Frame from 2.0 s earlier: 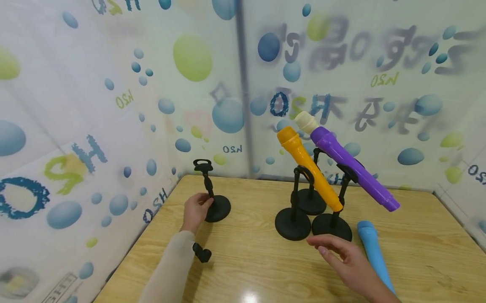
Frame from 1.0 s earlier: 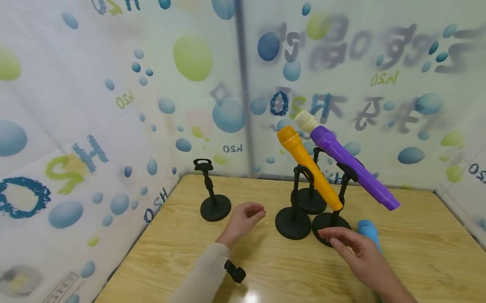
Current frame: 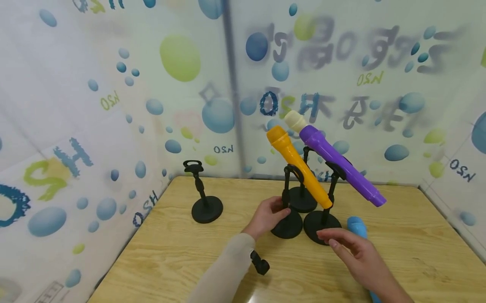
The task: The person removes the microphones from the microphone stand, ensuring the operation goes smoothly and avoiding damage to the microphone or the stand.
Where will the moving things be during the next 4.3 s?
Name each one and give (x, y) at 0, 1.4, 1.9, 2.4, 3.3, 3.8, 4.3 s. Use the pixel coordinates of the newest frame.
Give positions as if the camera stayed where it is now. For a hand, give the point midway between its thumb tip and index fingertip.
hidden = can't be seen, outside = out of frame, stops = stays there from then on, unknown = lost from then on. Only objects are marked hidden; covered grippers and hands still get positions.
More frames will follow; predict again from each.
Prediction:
orange toy microphone: (298, 165) (297, 178) (299, 188) (300, 193) stops
black microphone stand: (286, 202) (284, 215) (283, 227) (285, 233) (286, 238) stops
left hand: (286, 205) (284, 222) (283, 233) (285, 242) (286, 247) stops
right hand: (321, 236) (325, 210) (316, 193) (309, 190) (296, 191) (291, 191) (285, 190)

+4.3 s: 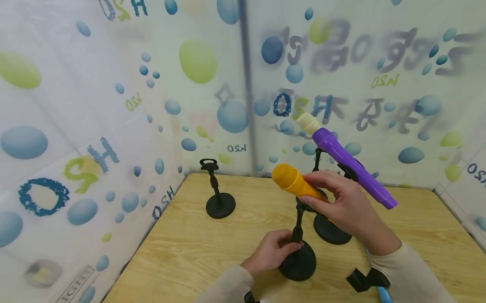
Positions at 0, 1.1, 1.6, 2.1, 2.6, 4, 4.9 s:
orange toy microphone: (312, 198) (310, 195) (304, 189) (299, 184) (294, 181) (279, 166) (305, 170)
right hand: (298, 190) (292, 189) (286, 182) (280, 177) (274, 172) (262, 156) (286, 157)

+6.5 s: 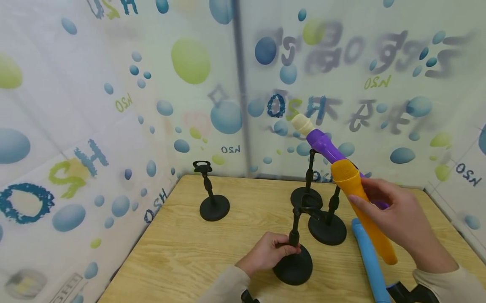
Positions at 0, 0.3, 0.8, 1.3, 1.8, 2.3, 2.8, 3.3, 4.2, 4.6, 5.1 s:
orange toy microphone: (364, 210) (371, 217) (386, 228) (396, 236) (406, 240) (407, 245) (403, 251) (398, 256) (389, 261) stops
right hand: (349, 189) (356, 195) (372, 205) (387, 212) (404, 216) (407, 223) (401, 229) (395, 234) (384, 241) (386, 240) (397, 235)

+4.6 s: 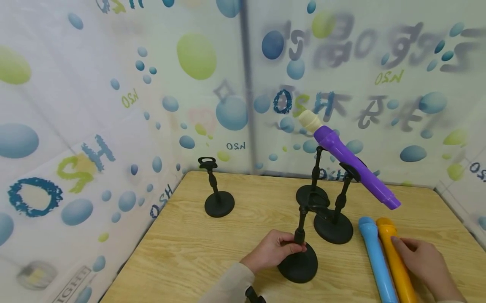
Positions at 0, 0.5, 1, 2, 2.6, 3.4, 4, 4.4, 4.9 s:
right hand: (395, 241) (405, 236) (381, 231) (342, 229) (328, 229) (307, 229) (295, 233) stops

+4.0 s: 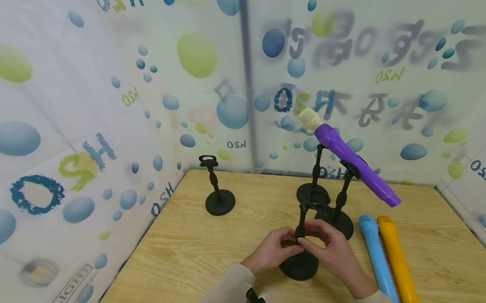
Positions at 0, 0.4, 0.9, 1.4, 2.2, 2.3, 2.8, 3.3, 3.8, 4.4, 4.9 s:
right hand: (296, 231) (293, 230) (293, 232) (292, 231) (295, 228) (297, 229) (294, 229) (290, 227) (294, 229) (299, 222) (315, 204)

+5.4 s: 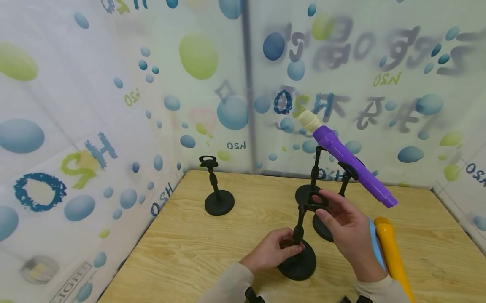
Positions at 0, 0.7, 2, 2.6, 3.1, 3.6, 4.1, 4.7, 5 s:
black microphone stand: (298, 234) (298, 238) (286, 228) (276, 217) (263, 206) (256, 200) (250, 195) (245, 190) (244, 188)
left hand: (298, 246) (298, 245) (288, 233) (275, 222) (261, 210) (254, 203) (249, 199) (243, 194) (241, 192)
right hand: (316, 201) (310, 215) (311, 216) (299, 220) (287, 221) (280, 225) (278, 228) stops

